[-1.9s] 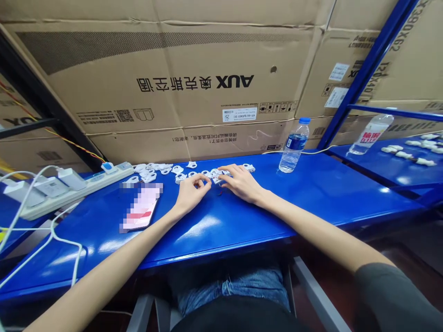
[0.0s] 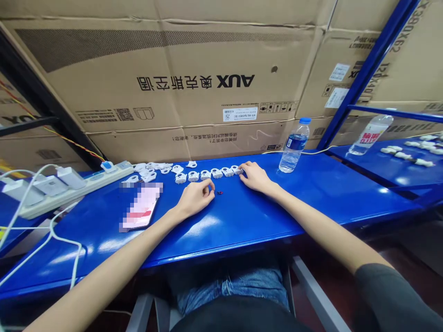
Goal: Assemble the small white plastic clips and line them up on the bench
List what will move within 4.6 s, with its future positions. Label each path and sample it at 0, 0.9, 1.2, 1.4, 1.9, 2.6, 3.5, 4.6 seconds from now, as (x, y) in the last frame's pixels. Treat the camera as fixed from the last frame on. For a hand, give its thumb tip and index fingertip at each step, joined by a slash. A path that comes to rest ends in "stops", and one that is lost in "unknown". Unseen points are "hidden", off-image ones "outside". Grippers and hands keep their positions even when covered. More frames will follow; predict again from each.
small white plastic clip: (228, 172) (227, 171) (225, 167) (218, 170) (216, 176) (215, 177) (227, 168) hidden
left hand: (211, 192)/(213, 192) (211, 191)/(213, 191) (210, 189)/(212, 190) (209, 186)/(210, 184) (211, 184)/(210, 183) (210, 182)/(209, 183) (212, 187)/(213, 189) (210, 190)/(213, 191)
right hand: (242, 175)/(239, 170) (229, 177)/(228, 171) (228, 176)/(226, 169) (224, 180)/(221, 172) (220, 186)/(216, 179) (219, 187)/(215, 180) (229, 176)/(227, 170) (218, 179)/(217, 173)

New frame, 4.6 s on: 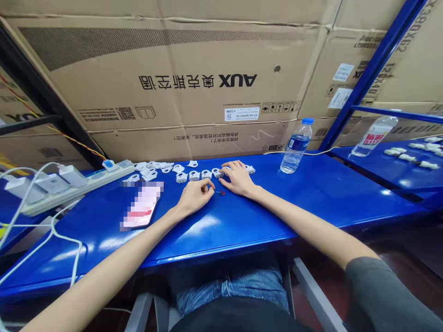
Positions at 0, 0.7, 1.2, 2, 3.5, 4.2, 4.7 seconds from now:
small white plastic clip: (206, 173) (206, 173) (206, 173) (206, 173) (208, 172) (208, 174) (217, 170)
left hand: (211, 190)/(214, 192) (209, 179)/(208, 176) (209, 179)/(209, 181) (215, 192)/(216, 193) (202, 180)/(202, 177) (204, 179)/(204, 181) (213, 189)/(213, 190)

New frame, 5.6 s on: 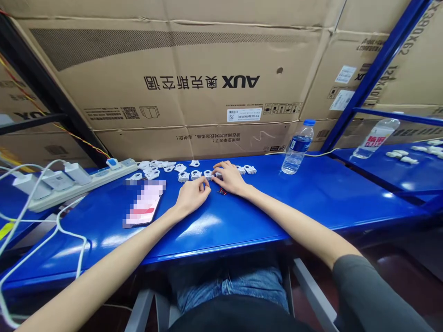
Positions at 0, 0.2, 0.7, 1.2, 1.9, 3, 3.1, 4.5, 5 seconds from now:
small white plastic clip: (183, 176) (183, 176) (183, 176) (183, 176) (183, 176) (183, 176) (183, 176) (183, 177) (190, 166)
small white plastic clip: (196, 174) (196, 174) (196, 175) (210, 172) (211, 177) (218, 171) (218, 171) hidden (197, 177)
left hand: (206, 188)/(208, 189) (205, 188)/(206, 189) (200, 190)/(200, 192) (202, 185)/(203, 180) (207, 183)/(207, 183) (213, 190)/(213, 192) (213, 191)/(213, 193) (216, 193)/(212, 195) (216, 193)/(213, 195)
right hand: (212, 177)/(212, 176) (214, 176)/(213, 175) (198, 177)/(198, 175) (218, 176)/(215, 174) (219, 181)/(216, 179) (223, 176)/(222, 175) (222, 176)/(222, 175) (189, 176)/(189, 173) (195, 169)/(194, 167)

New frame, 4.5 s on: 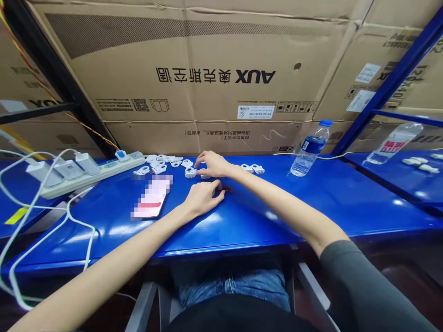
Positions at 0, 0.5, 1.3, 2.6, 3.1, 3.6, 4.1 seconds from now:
small white plastic clip: (190, 172) (199, 162) (226, 177) (231, 172) (216, 168) (205, 171) (194, 174)
left hand: (223, 191)/(219, 193) (224, 190)/(219, 193) (219, 184)/(219, 182) (218, 188)/(219, 189) (216, 189)/(218, 189) stops
right hand: (196, 172)/(196, 169) (203, 165)/(202, 163) (232, 184)/(229, 182) (236, 177)/(236, 175) (221, 170)/(220, 169) unknown

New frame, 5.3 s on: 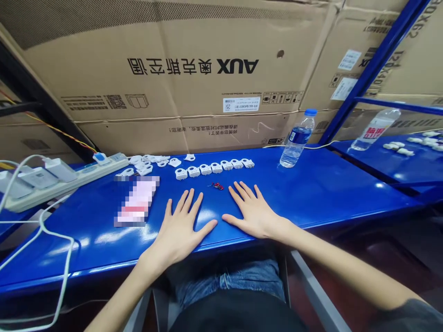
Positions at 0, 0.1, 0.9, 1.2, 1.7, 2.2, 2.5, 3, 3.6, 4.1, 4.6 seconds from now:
small white plastic clip: (248, 163) (248, 163) (248, 163) (248, 163) (248, 163) (248, 163) (248, 163) (248, 162) (249, 162) (240, 156) (224, 171)
right hand: (221, 215)/(228, 188) (222, 213)/(227, 187) (264, 178)/(244, 164) (261, 183)/(243, 171) (253, 149)/(245, 143) (220, 204)/(228, 183) (226, 193)/(230, 175) (251, 165)/(244, 157) (251, 167)/(246, 157) (243, 163)/(238, 150) (230, 177)/(220, 164)

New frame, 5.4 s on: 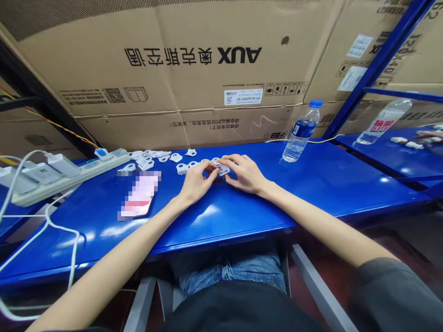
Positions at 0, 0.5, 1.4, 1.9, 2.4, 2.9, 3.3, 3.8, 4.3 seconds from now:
small white plastic clip: (221, 168) (221, 167) (221, 168) (221, 168) (221, 166) (222, 163) (222, 162) (224, 160) (252, 150)
right hand: (226, 173)/(217, 162) (226, 173)/(218, 162) (226, 173)/(217, 163) (226, 173)/(216, 163) (225, 172)/(218, 160) (227, 169)/(220, 161) (226, 169)/(220, 162) (227, 168)/(222, 160) (253, 155)/(251, 145)

